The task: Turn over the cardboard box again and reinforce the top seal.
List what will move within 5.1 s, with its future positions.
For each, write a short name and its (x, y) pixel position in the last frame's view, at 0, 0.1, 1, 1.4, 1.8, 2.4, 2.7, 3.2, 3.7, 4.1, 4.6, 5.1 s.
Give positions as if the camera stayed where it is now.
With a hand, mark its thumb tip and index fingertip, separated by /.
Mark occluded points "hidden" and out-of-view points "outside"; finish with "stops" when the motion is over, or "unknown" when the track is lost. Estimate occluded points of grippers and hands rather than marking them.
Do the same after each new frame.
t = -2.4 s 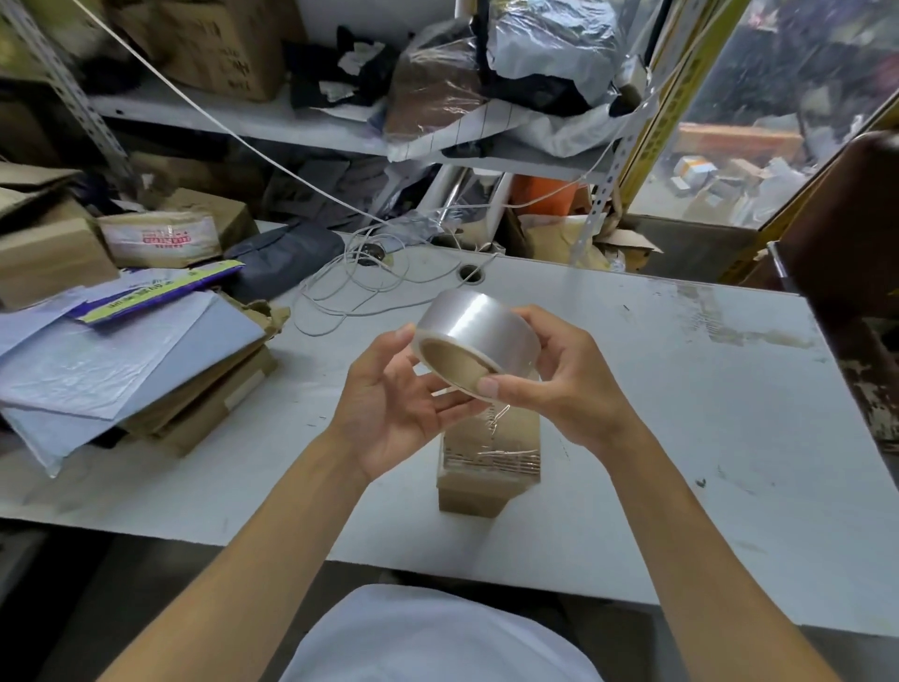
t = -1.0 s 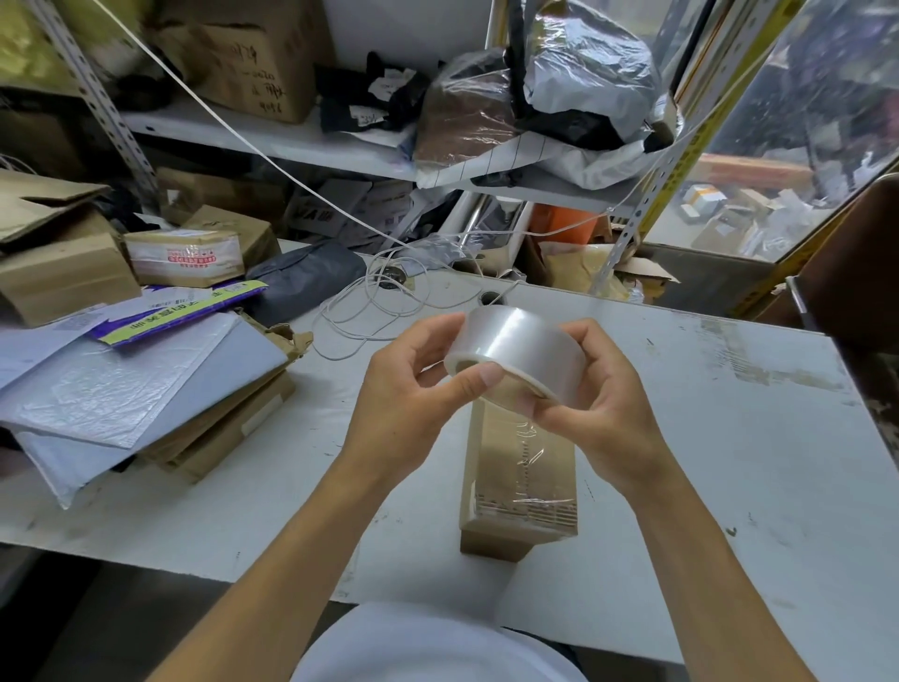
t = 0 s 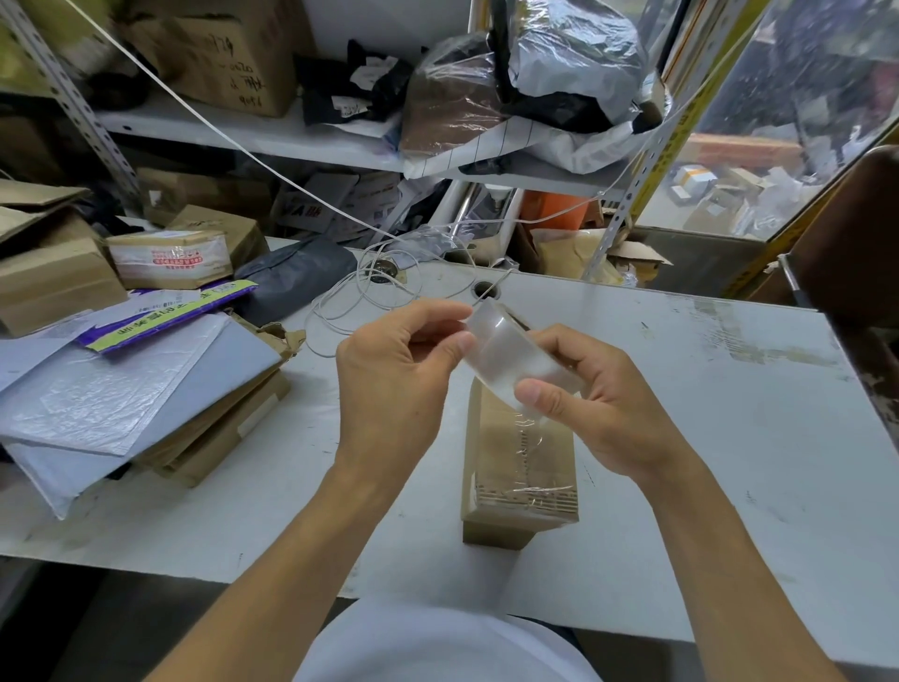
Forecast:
clear packing tape roll: (517, 357) (518, 357) (518, 339) (518, 340) (522, 344) (549, 342) (550, 354) (579, 311) (555, 330) (545, 326) (518, 332) (520, 343)
left hand: (468, 335)/(474, 311) (464, 331)/(474, 305) (448, 296)/(465, 276) (460, 321)/(472, 312) (456, 323)/(471, 336) (506, 323)/(493, 328) (502, 332)/(489, 316) (522, 307)/(522, 290) (466, 335)/(467, 326) (470, 346)/(460, 336) (478, 376)/(477, 367) (475, 382)/(475, 362)
right hand: (512, 386)/(508, 367) (516, 385)/(506, 363) (518, 369)/(523, 361) (506, 378)/(515, 366) (509, 378)/(519, 368) (533, 362)/(538, 356) (529, 359)/(556, 372) (578, 299)/(571, 298) (510, 325)/(522, 313) (536, 353)/(527, 298) (526, 361)/(531, 314) (523, 354)/(537, 334)

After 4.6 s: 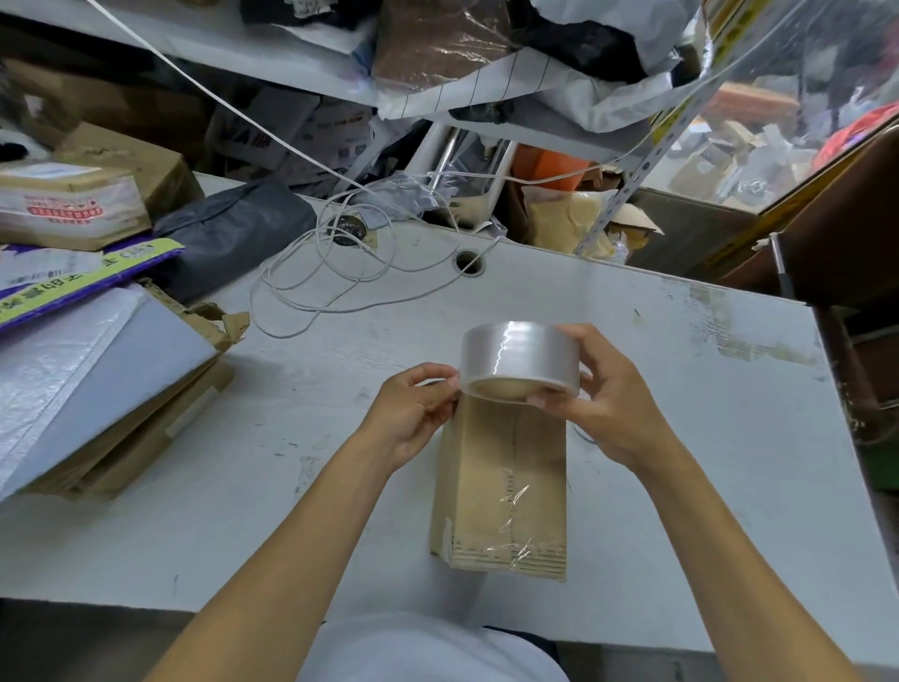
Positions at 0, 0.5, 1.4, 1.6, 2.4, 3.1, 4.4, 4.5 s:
clear packing tape roll: (520, 361) (518, 372) (518, 371) (519, 378) (596, 411) (581, 423) (531, 441) (531, 440)
small brown cardboard box: (504, 478) (504, 478) (496, 487) (497, 484) (475, 473) (473, 478) (457, 502) (456, 502)
left hand: (461, 389)/(460, 378) (457, 394)/(457, 367) (497, 446)/(489, 372) (503, 452)/(489, 373) (475, 428)/(477, 361) (481, 388)/(491, 371) (481, 413)/(447, 411) (482, 412)/(448, 411)
right hand: (527, 400)/(537, 340) (526, 396)/(539, 357) (520, 411)/(536, 362) (523, 405)/(540, 334) (579, 432)/(577, 382) (565, 431)/(561, 402) (531, 430)/(511, 414) (526, 428)/(512, 414)

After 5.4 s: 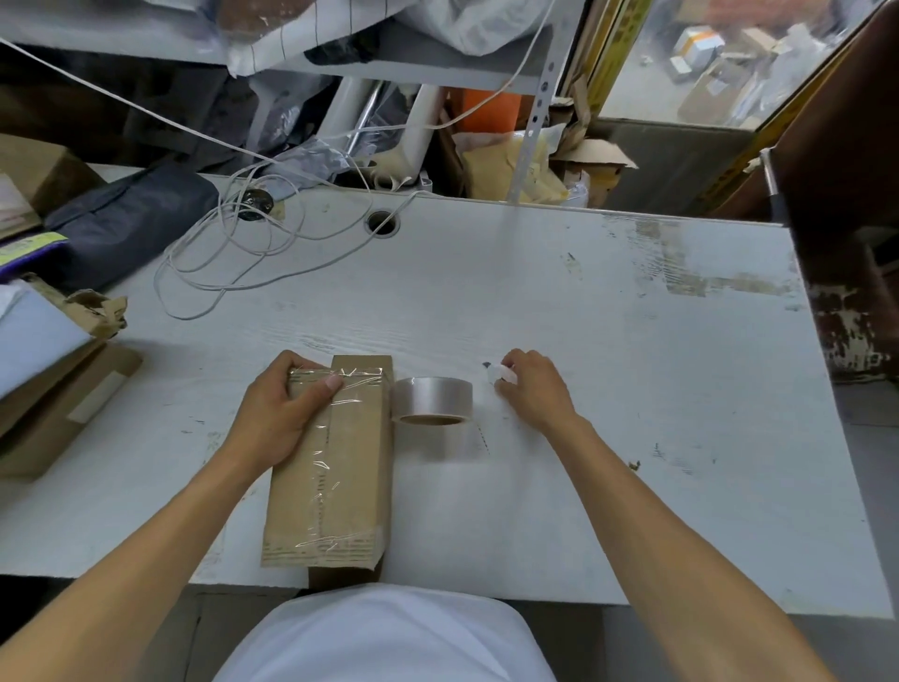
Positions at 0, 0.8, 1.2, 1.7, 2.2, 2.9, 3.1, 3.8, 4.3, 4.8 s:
clear packing tape roll: (433, 399) (433, 399) (467, 399) (469, 399) (494, 378) stops
small brown cardboard box: (332, 464) (328, 468) (329, 469) (327, 469) (331, 461) (326, 415) (329, 421) (324, 419) (330, 434) (329, 429)
small white oval cutter: (500, 374) (425, 438) (509, 349) (512, 341) (506, 346) stops
left hand: (339, 376)/(323, 379) (334, 376)/(319, 378) (338, 376)/(322, 379) (335, 377)/(315, 378) (318, 388)/(294, 371) (333, 373)/(306, 366) (340, 386)/(304, 380) (323, 353)/(330, 371) (329, 374)/(325, 359) (321, 365)/(336, 361)
right hand: (501, 378)/(505, 369) (411, 443)/(409, 439) (502, 351)/(503, 352) (479, 338)/(474, 338) (375, 387)/(379, 383) (341, 366)/(378, 377) (348, 363)/(382, 380) (331, 359)/(366, 374) (356, 368)/(377, 382) (346, 372)/(344, 370)

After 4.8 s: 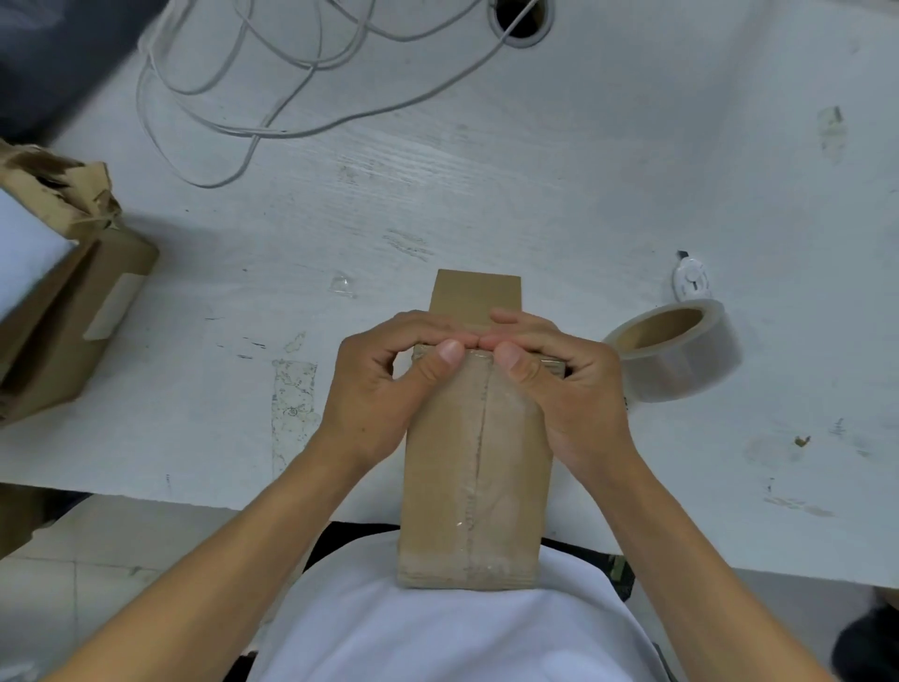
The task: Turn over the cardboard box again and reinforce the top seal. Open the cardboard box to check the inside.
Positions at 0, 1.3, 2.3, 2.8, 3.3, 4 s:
small brown cardboard box: (476, 447) (416, 481) (450, 453) (456, 460) (457, 457) (444, 402)
left hand: (459, 341)/(479, 331) (533, 575)/(407, 258) (304, 415)/(317, 394) (351, 461)/(294, 363) (322, 411)/(338, 417) (373, 382)/(303, 235)
right hand: (495, 352)/(483, 337) (549, 471)/(533, 359) (593, 433)/(603, 412) (568, 468)/(634, 441) (582, 468)/(597, 454) (573, 398)/(619, 298)

